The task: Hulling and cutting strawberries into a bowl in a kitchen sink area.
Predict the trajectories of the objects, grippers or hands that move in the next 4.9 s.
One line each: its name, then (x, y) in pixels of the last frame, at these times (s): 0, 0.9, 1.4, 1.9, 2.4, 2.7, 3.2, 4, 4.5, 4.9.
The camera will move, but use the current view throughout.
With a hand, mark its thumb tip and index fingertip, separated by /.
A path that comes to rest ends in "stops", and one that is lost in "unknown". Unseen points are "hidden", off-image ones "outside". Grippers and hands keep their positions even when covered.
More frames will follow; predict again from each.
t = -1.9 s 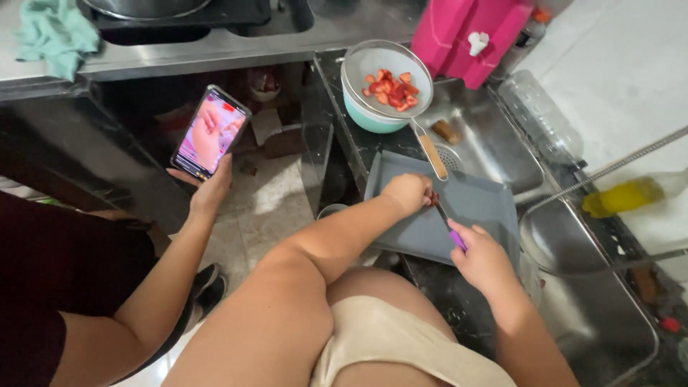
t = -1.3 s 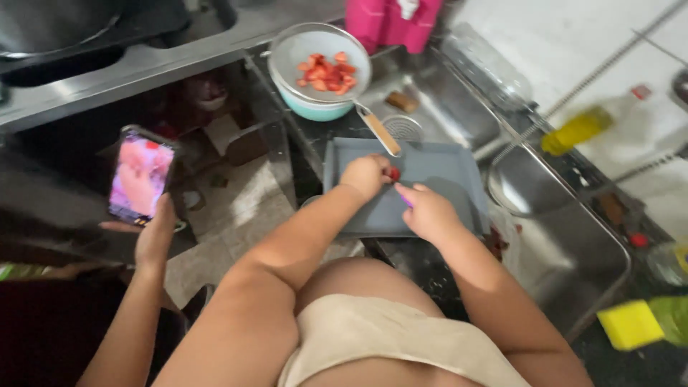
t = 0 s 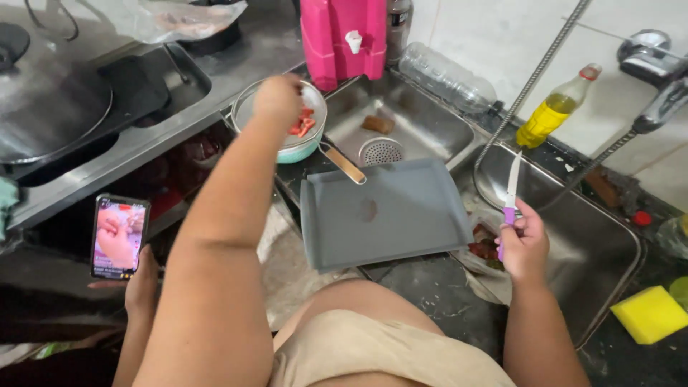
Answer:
purple-handled paring knife: (510, 204) (485, 205) (474, 205) (549, 225) (546, 214) (509, 214) (505, 205) (513, 211) (502, 209) (424, 226)
red strawberry: hidden hidden hidden (520, 224) (498, 217) (497, 210) (497, 216) (494, 206) (397, 207) (370, 209)
left hand: (301, 99)/(304, 90) (401, 237)/(406, 214) (400, 241)/(404, 214) (459, 238)/(459, 213) (501, 232)/(503, 212) (497, 217)/(500, 202) (492, 219)/(499, 206) (495, 211)/(499, 199) (396, 216)/(404, 203) (369, 218)/(367, 202)
right hand: (505, 227)/(517, 203) (486, 238)/(499, 245) (468, 224)/(479, 221) (516, 229)/(521, 219) (507, 219)/(512, 216) (519, 209)/(508, 212) (491, 222)/(504, 221) (510, 213)/(507, 234) (505, 234)/(507, 218) (444, 246)/(433, 225)

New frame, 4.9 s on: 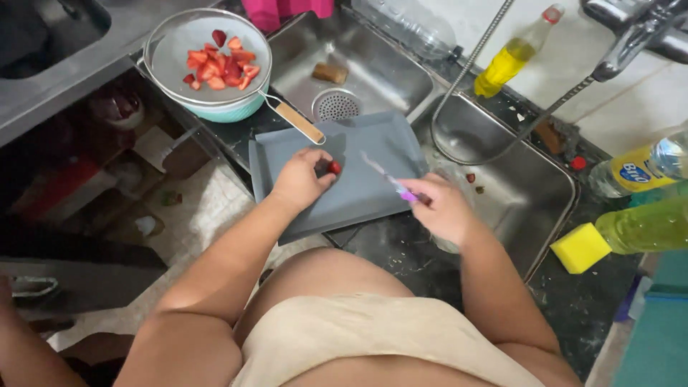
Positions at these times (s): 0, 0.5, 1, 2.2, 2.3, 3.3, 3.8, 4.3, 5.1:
purple-handled paring knife: (393, 183) (357, 178) (348, 175) (356, 185) (355, 183) (454, 164) (480, 160) (495, 166) hidden
red strawberry: (333, 168) (334, 166) (335, 164) (335, 166) (335, 166) (359, 162) (222, 23) hidden hidden
left hand: (333, 177)/(330, 160) (339, 170)/(334, 163) (337, 170)/(331, 162) (336, 171)/(330, 165) (336, 172)/(330, 166) (357, 173)/(358, 169) (218, 39)/(228, 26) (320, 37)/(313, 20) (366, 207)/(373, 182)
right hand: (414, 202)/(402, 181) (376, 201)/(362, 184) (369, 198)/(353, 181) (372, 199)/(358, 186) (371, 198)/(356, 184) (465, 186)/(461, 161) (483, 177)/(483, 157) (489, 177)/(485, 171) (424, 189)/(428, 185)

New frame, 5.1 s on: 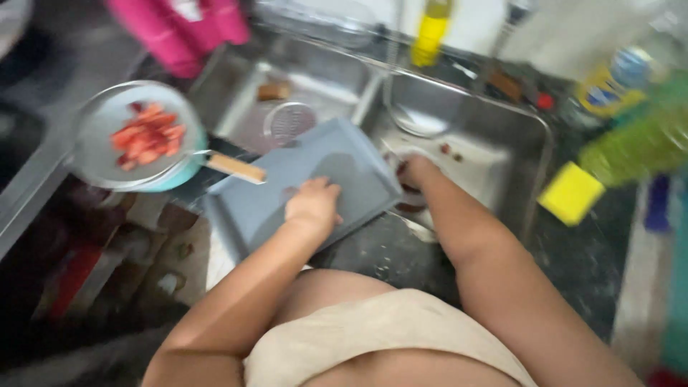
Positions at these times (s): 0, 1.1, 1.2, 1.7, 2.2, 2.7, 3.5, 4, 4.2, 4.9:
purple-handled paring knife: hidden (430, 130) (429, 133) (413, 136) (409, 138) (395, 143) (417, 134) (321, 189) (317, 192) (309, 192)
red strawberry: hidden (395, 147) (394, 146) (394, 146) (399, 147) (392, 150) (303, 181) (296, 183) stops
left hand: (336, 221)/(335, 193) (405, 160)/(397, 140) (403, 162)/(396, 142) (395, 152)/(396, 139) (401, 152)/(400, 138) (399, 151)/(395, 137) (307, 190)/(308, 174) (300, 191)/(291, 182) stops
right hand: (397, 176)/(401, 171) (410, 143)/(407, 140) (403, 149)/(404, 141) (418, 136)/(411, 146) (401, 154)/(414, 151) (393, 153)/(413, 164) (425, 152)/(419, 135) (340, 202)/(319, 182) (333, 207)/(316, 193) (335, 210)/(313, 195)

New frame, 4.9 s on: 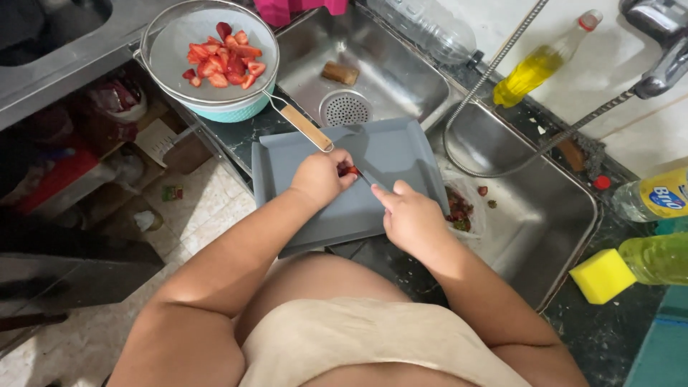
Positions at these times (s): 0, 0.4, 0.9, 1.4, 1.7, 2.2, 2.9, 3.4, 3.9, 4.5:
purple-handled paring knife: (372, 184) (371, 184) (367, 188) (374, 193) (369, 189) (375, 194) (369, 190) (369, 192) (442, 172) (548, 149)
red strawberry: (349, 170) (348, 169) (351, 171) (351, 172) (351, 170) (351, 170) (352, 166) (355, 165) (361, 161) hidden
left hand: (353, 178)/(348, 169) (353, 178)/(347, 168) (352, 180)/(346, 170) (351, 179)/(344, 169) (351, 179)/(345, 170) (350, 179)/(343, 170) (351, 178)/(344, 171) (349, 176)/(345, 166) (360, 173)/(361, 162) (220, 30)/(222, 30)
right hand: (391, 211)/(373, 188) (392, 210)/(374, 188) (390, 214)/(371, 192) (395, 215)/(375, 192) (389, 213)/(369, 190) (393, 214)/(375, 194) (384, 209)/(365, 188) (387, 211)/(368, 192) (454, 197)/(440, 165) (553, 178)/(543, 150)

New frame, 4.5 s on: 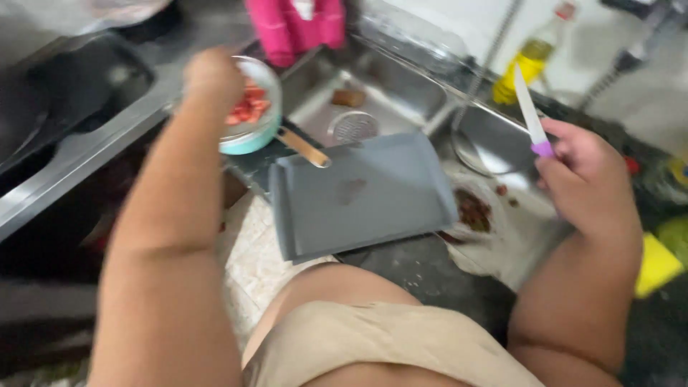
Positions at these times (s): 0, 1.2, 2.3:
purple-handled paring knife: (536, 134) (532, 183) (496, 155)
red strawberry: hidden (500, 178) (486, 164)
left hand: (234, 78)/(236, 78) (416, 217)/(415, 196) (479, 173)/(488, 161)
right hand: (546, 163)/(532, 136) (503, 179)/(504, 172) (482, 175)/(505, 177)

